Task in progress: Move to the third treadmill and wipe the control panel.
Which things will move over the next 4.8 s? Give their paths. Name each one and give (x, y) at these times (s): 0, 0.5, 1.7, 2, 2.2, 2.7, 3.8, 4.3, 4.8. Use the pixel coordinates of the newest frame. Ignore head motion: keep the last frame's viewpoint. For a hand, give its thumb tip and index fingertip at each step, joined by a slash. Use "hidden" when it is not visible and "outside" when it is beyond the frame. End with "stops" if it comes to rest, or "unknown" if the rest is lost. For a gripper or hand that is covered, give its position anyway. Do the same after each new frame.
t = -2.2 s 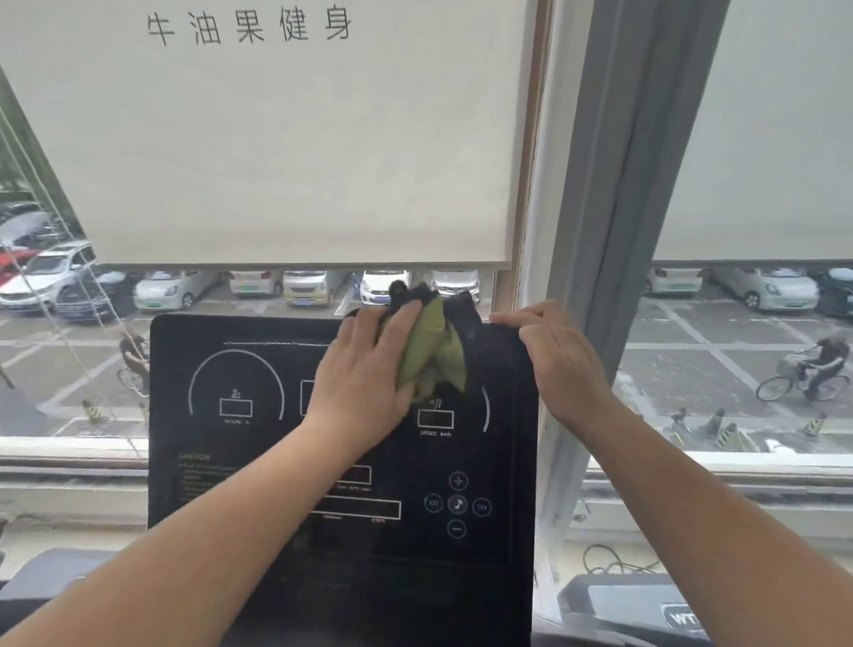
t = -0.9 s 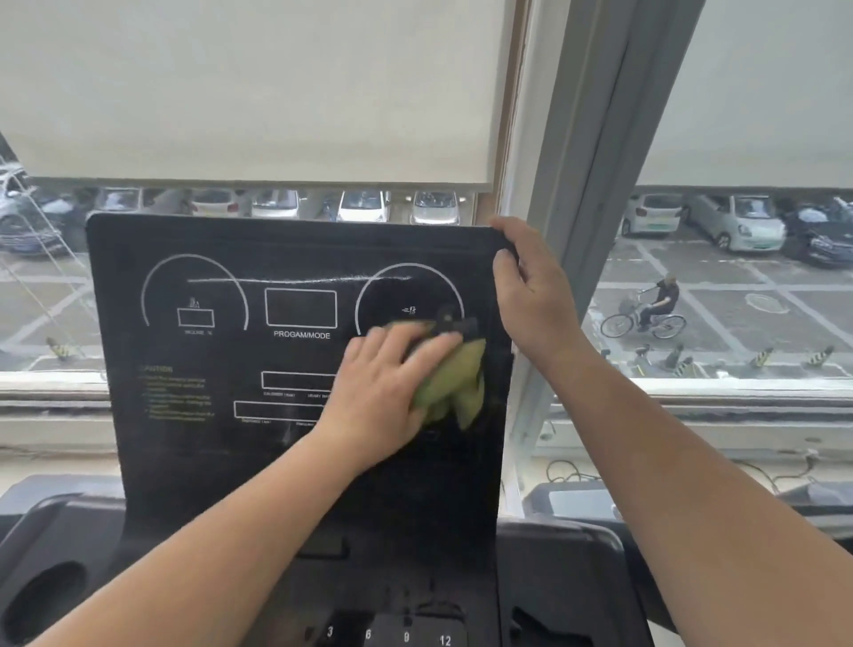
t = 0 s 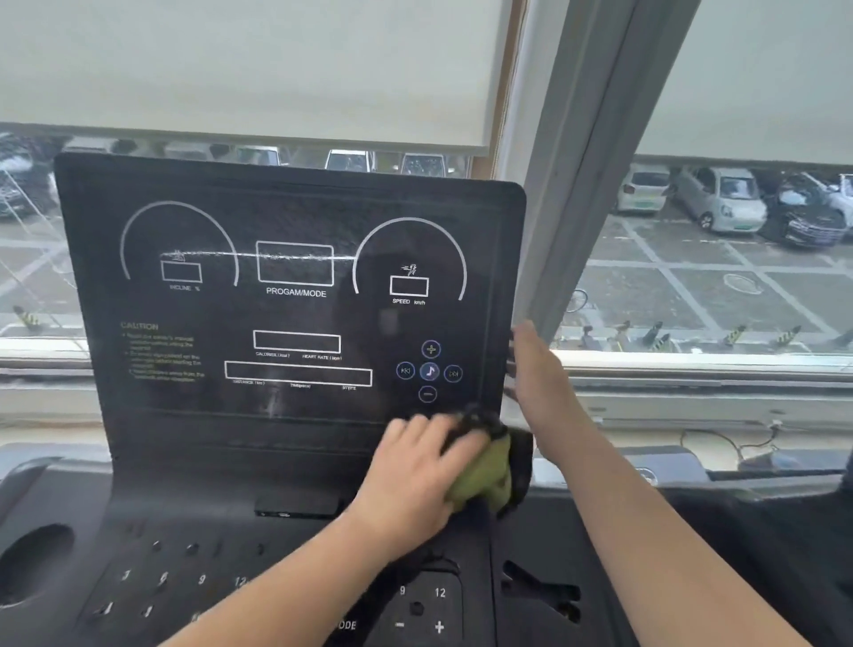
green and dark gray towel: (484, 463) (404, 311) (237, 314) (315, 381) (293, 394) (250, 403) (373, 450) (359, 448) (441, 466)
left hand: (445, 500)/(479, 430) (396, 355)/(373, 290) (215, 343)/(194, 275) (312, 417)/(287, 356) (261, 431)/(269, 359) (243, 445)/(219, 380) (374, 457)/(366, 427) (362, 466)/(344, 436) (437, 482)/(426, 456)
right hand: (518, 324)/(483, 350) (514, 333)/(495, 359) (336, 201)/(345, 174) (334, 204)/(344, 172) (338, 207)/(346, 167) (334, 224)/(350, 166) (445, 400)/(429, 391) (474, 437)/(460, 441) (468, 450)/(454, 458)

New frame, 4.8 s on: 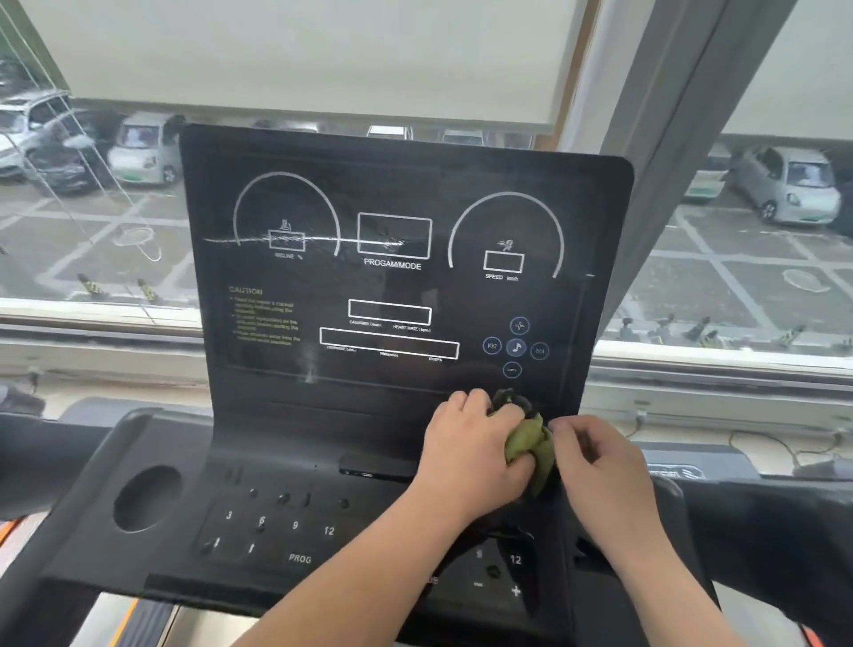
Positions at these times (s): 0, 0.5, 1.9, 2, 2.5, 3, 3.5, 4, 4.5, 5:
green and dark gray towel: (525, 440) (309, 420) (289, 504) (277, 503) (344, 544) (451, 539) (432, 544) (514, 508) (545, 601) (510, 459)
left hand: (522, 455)/(509, 430) (304, 405)/(309, 403) (290, 524)/(309, 479) (274, 507)/(292, 469) (335, 546)/(358, 497) (467, 565)/(466, 518) (362, 549)/(383, 522) (399, 546)/(422, 528) (571, 646)/(556, 559) (518, 473)/(537, 447)
right hand: (558, 425)/(545, 432) (372, 425)/(356, 437) (312, 513)/(292, 532) (322, 514)/(299, 528) (425, 525)/(410, 532) (478, 551)/(456, 526) (441, 589)/(444, 563) (473, 495)/(481, 477) (570, 542)/(566, 498) (589, 527)/(572, 512)

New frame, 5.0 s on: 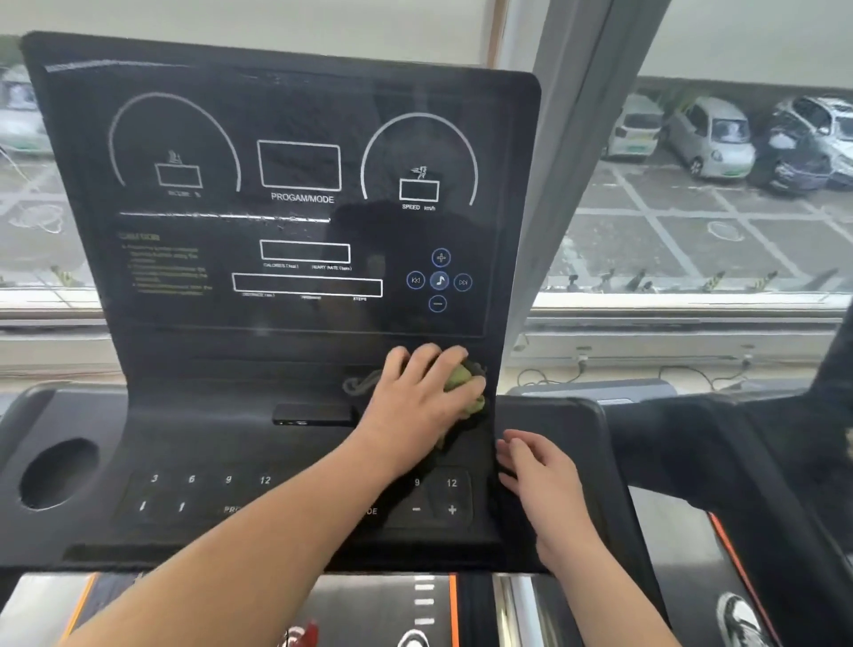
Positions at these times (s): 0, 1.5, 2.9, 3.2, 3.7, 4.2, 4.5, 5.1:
green and dark gray towel: (443, 392) (474, 548) (187, 389) (220, 465) (153, 447) (173, 476) (258, 509) (457, 464)
left hand: (450, 405)/(467, 378) (489, 575)/(484, 527) (175, 425)/(189, 385) (227, 468)/(244, 426) (169, 443)/(169, 409) (181, 461)/(178, 437) (253, 471)/(279, 431) (302, 478)/(338, 464)
right hand: (515, 444)/(500, 433) (530, 417)/(504, 419) (310, 398)/(284, 417) (312, 417)/(288, 436) (285, 434)/(264, 456) (262, 486)/(229, 474) (192, 576)/(252, 454) (442, 465)/(460, 439)

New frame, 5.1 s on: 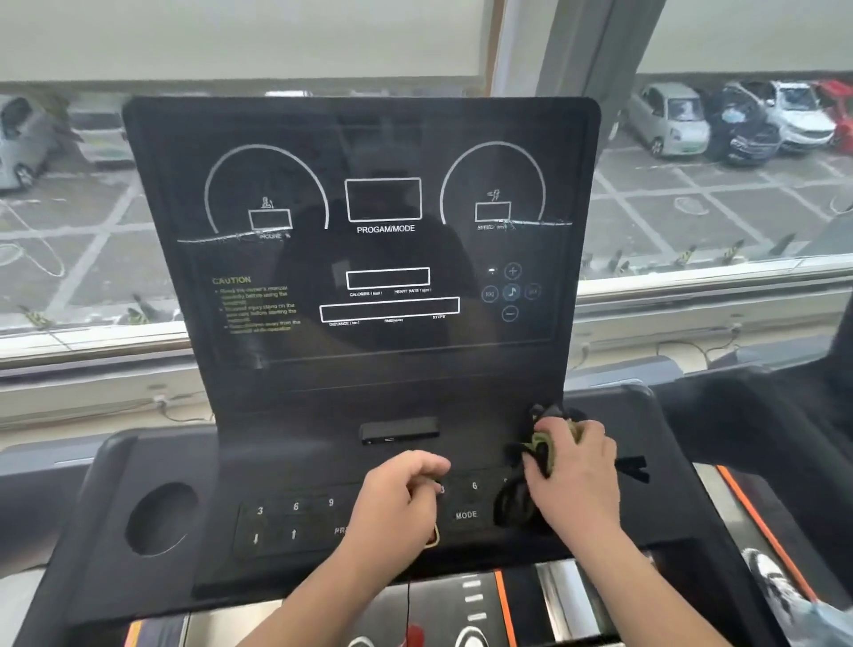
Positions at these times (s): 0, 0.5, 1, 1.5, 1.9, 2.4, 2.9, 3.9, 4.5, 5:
green and dark gray towel: (540, 460) (540, 459) (420, 500) (225, 487) (149, 351) (263, 270) (285, 178) (583, 209) (548, 359) (399, 341)
left hand: (413, 490)/(448, 474) (388, 487)/(428, 477) (320, 509)/(348, 496) (180, 489)/(189, 468) (200, 351)/(182, 342) (256, 322)/(239, 256) (298, 230)/(272, 163) (558, 237)/(584, 185) (511, 397)/(542, 354) (376, 368)/(383, 329)
right hand: (525, 463)/(539, 436) (534, 464)/(543, 435) (414, 475)/(424, 459) (209, 461)/(240, 437) (219, 330)/(210, 349) (392, 120)/(395, 100) (508, 131)/(527, 105) (666, 190)/(620, 204) (587, 289)/(569, 296) (497, 314)/(476, 324)

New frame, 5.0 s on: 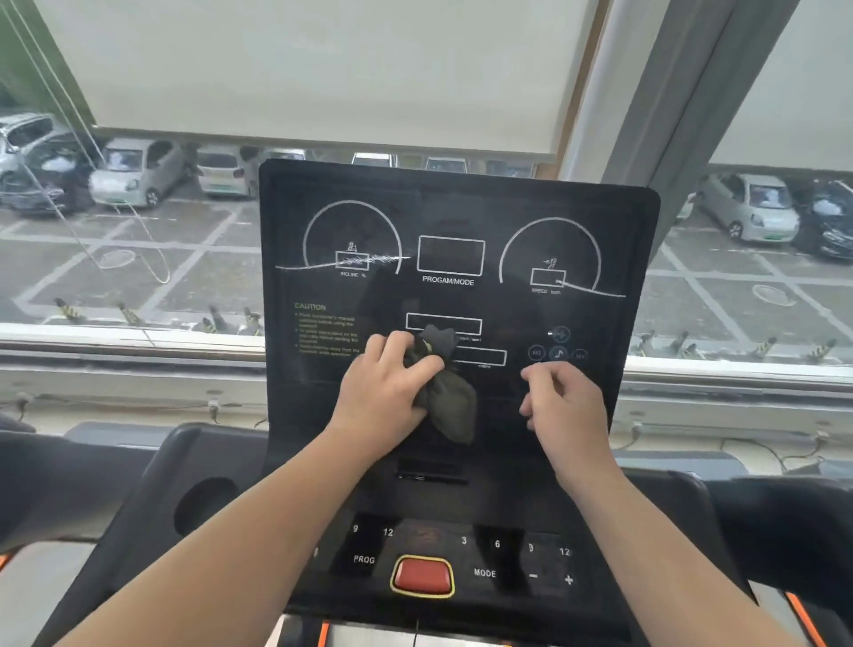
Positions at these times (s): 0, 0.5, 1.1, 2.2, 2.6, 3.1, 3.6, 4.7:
green and dark gray towel: (443, 383) (291, 408) (357, 515) (595, 584) (525, 589) (482, 608) outside outside
left hand: (417, 404)/(430, 369) (270, 434)/(280, 393) (343, 531)/(356, 490) (486, 550)/(513, 543) (448, 621)/(476, 621) outside outside outside
right hand: (539, 372)/(518, 378) (402, 418)/(389, 430) (364, 546)/(364, 484) (588, 630)/(600, 585) (517, 621)/(538, 584) (469, 639)/(494, 602) outside outside

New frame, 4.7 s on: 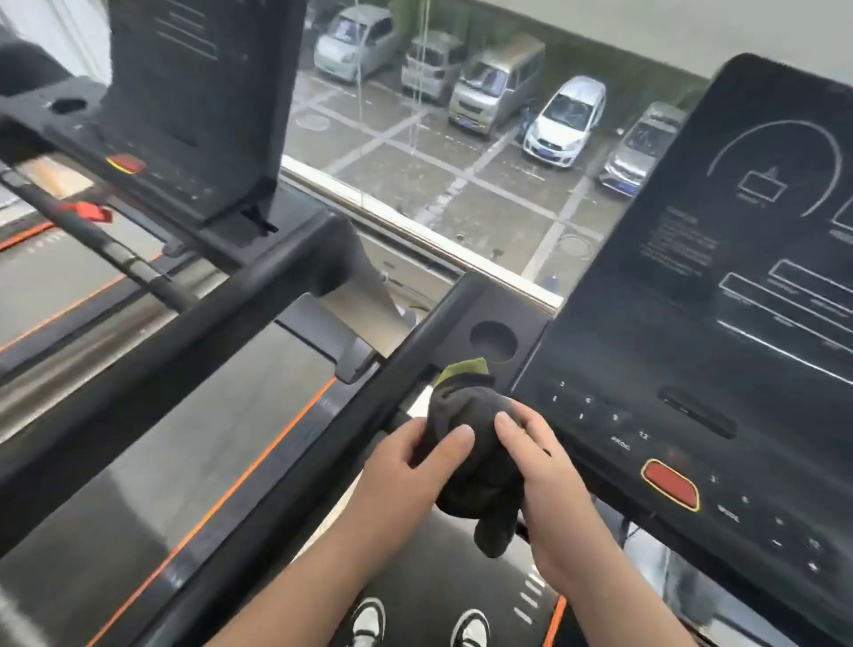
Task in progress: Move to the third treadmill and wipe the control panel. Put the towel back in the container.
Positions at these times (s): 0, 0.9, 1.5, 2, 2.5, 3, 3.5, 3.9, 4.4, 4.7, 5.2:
green and dark gray towel: (475, 451) outside hidden hidden hidden hidden hidden hidden hidden hidden hidden
right hand: (495, 418)/(483, 401) outside unknown

